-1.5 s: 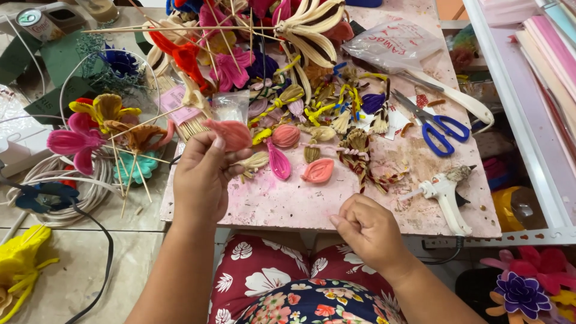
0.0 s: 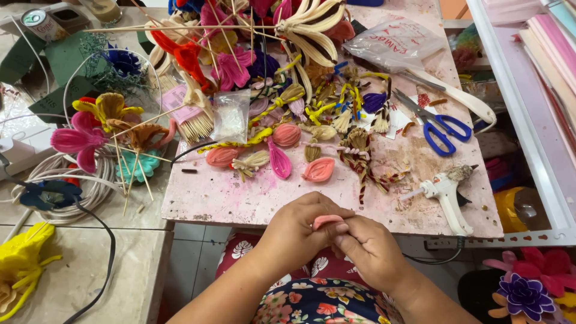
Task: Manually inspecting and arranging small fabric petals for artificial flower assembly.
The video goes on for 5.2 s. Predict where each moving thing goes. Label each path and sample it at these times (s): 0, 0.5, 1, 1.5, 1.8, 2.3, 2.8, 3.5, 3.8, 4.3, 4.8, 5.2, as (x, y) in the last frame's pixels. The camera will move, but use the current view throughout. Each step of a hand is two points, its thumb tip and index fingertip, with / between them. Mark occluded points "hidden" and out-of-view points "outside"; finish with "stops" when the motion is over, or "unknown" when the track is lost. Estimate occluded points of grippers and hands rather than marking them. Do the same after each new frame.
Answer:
coral pink fabric petal: (328, 221) (333, 223) (340, 215) (334, 219) (338, 217) (351, 209) (352, 211) (349, 212) (347, 212) (351, 213) (358, 210) (356, 210)
left hand: (343, 228)/(352, 214) (353, 235)/(354, 221) (341, 229)/(346, 192) (343, 215)/(343, 192) (354, 246)/(344, 188) (333, 217)/(325, 206) (336, 212)/(334, 209) (333, 212)/(334, 208) (333, 212)/(332, 206) (334, 215)/(332, 202) (340, 213)/(338, 210) (339, 214)/(338, 211)
right hand: (336, 234)/(332, 243) (341, 231)/(328, 243) (341, 226)/(339, 245) (339, 230)/(336, 247) (343, 225)/(327, 220) (355, 220)/(343, 213) (354, 219)/(341, 206) (351, 220)/(342, 211) (348, 220)/(342, 212) (349, 220)/(344, 221) (353, 209)/(351, 207) (352, 211)/(350, 207)

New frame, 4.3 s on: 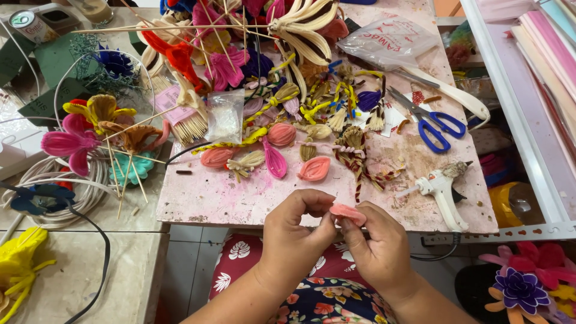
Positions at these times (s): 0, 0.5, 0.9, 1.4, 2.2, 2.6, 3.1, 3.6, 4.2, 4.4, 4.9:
coral pink fabric petal: (347, 213) (354, 210) (353, 210) (357, 211) (332, 212) (334, 214) (334, 214) (328, 211) (347, 189) (344, 193) (337, 188)
left hand: (331, 215)/(329, 202) (337, 213)/(335, 210) (336, 214)/(334, 211) (341, 217)/(338, 213) (350, 224)/(350, 212) (352, 240)/(352, 181) (316, 208)/(345, 187) (332, 203)/(346, 210) (289, 181)/(326, 159) (336, 209)/(341, 181) (339, 207)/(333, 177)
right hand: (346, 220)/(340, 221) (350, 209)/(348, 207) (348, 211)/(347, 207) (349, 212)/(346, 211) (338, 228)/(344, 210) (339, 233)/(354, 210) (341, 231)/(358, 217) (342, 229)/(355, 217) (355, 212)/(349, 206) (353, 217)/(346, 217) (345, 219)/(338, 215)

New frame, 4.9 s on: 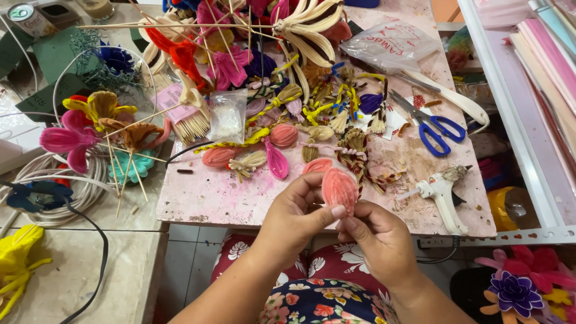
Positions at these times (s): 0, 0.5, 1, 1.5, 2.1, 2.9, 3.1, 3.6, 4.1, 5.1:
coral pink fabric petal: (339, 190) (338, 186) (343, 193) (286, 168) (321, 160) stops
coral pink fabric petal: (284, 135) (284, 135) (284, 135) (284, 135) (284, 135) (292, 134) (295, 118) (286, 132) (335, 189) (321, 198)
left hand: (342, 209)/(335, 180) (341, 206)/(328, 182) (346, 214)/(342, 193) (292, 185)/(284, 168) (315, 176)/(313, 174) (281, 138)/(283, 128) (289, 129)/(292, 105) (285, 134)/(290, 123) (339, 201)/(337, 177) (327, 205)/(331, 175)
right hand: (347, 221)/(339, 217) (346, 214)/(347, 214) (350, 220)/(353, 222) (344, 213)/(348, 202) (338, 223)/(339, 216) (317, 259)/(308, 260) (315, 260)/(308, 261) (341, 221)/(335, 214) (336, 213)/(330, 203) (353, 219)/(367, 200)

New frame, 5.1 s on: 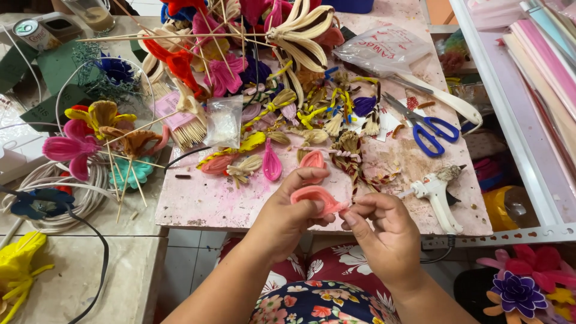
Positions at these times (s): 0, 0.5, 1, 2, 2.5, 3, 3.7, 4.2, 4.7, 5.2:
coral pink fabric petal: (315, 199) (326, 215) (331, 214) (332, 218) (330, 218) (337, 215) (322, 229) (323, 236) (345, 223) (346, 235)
left hand: (323, 206)/(326, 176) (337, 221)/(336, 213) (340, 211)/(343, 214) (341, 224)/(341, 222) (342, 225)/(341, 226) (340, 219)/(330, 218) (336, 222)/(338, 226) (341, 228)/(338, 238) (350, 225)/(349, 224) (356, 232)/(358, 225)
right hand: (348, 220)/(362, 201) (350, 218)/(356, 212) (352, 223)/(355, 208) (350, 226)/(348, 221) (351, 227)/(351, 212) (351, 215)/(343, 207) (351, 226)/(347, 215) (367, 242)/(347, 228) (359, 227)/(368, 210) (364, 228)/(357, 208)

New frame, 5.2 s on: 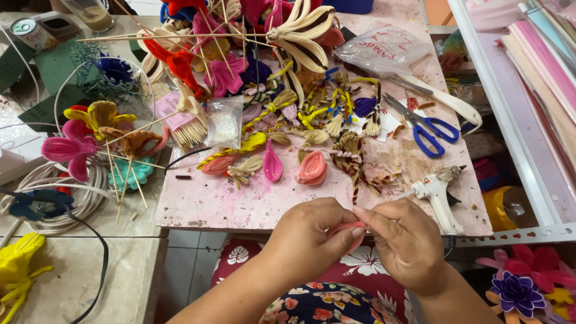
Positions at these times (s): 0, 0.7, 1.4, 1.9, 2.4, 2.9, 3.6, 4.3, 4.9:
coral pink fabric petal: (349, 234) (348, 217) (348, 203) (348, 195) (329, 210) (330, 214) (335, 219) (327, 214) (329, 211)
left hand: (359, 231)/(361, 225) (332, 223)/(335, 222) (335, 231)/(335, 234) (330, 211)/(327, 172) (348, 220)/(344, 209) (344, 209)/(352, 204) (342, 210)/(343, 199) (311, 187)/(349, 196) (334, 238)/(334, 189)
right hand: (367, 227)/(360, 208) (353, 221)/(353, 219) (342, 240)/(342, 243) (352, 216)/(343, 211) (340, 226)/(338, 233) (339, 230)/(341, 238) (338, 231)/(341, 243) (335, 228)/(335, 239) (341, 223)/(333, 234)

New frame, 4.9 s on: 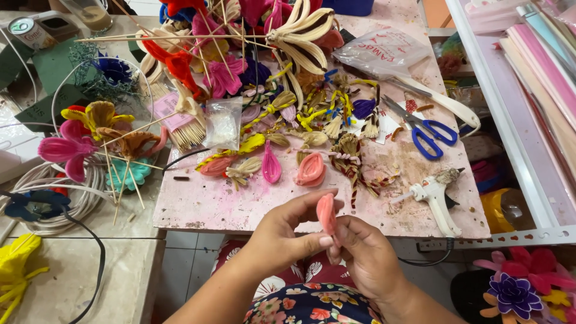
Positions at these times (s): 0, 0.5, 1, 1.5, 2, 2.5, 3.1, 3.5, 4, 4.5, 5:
coral pink fabric petal: (311, 167) (308, 166) (307, 166) (320, 179) (326, 200) (321, 200) (321, 194) (319, 197) (313, 208) (306, 205) (279, 189)
coral pink fabric petal: (327, 214) (269, 197) (282, 191) (307, 194) (317, 218) (307, 211) (305, 208) (304, 203) (300, 209) (290, 206) (265, 193)
coral pink fabric petal: (312, 180) (312, 180) (312, 180) (312, 180) (312, 180) (312, 180) (312, 180) (312, 180) (312, 180) (304, 169) (313, 183)
left hand: (332, 242)/(333, 192) (272, 208)/(276, 179) (294, 210)/(284, 180) (317, 210)/(303, 181) (327, 238)/(306, 205) (318, 233)/(319, 176) (311, 228)/(319, 185) (307, 219)/(317, 181) (310, 224)/(314, 181) (303, 224)/(309, 196) (281, 211)/(284, 181)
right hand: (339, 226)/(331, 237) (319, 173)/(327, 147) (317, 161)/(320, 154) (324, 175)/(321, 175) (332, 203)/(343, 193) (323, 204)/(336, 194) (319, 195)/(330, 189) (313, 196)/(316, 180) (351, 181)/(356, 162) (301, 208)/(304, 175) (330, 196)/(319, 187)

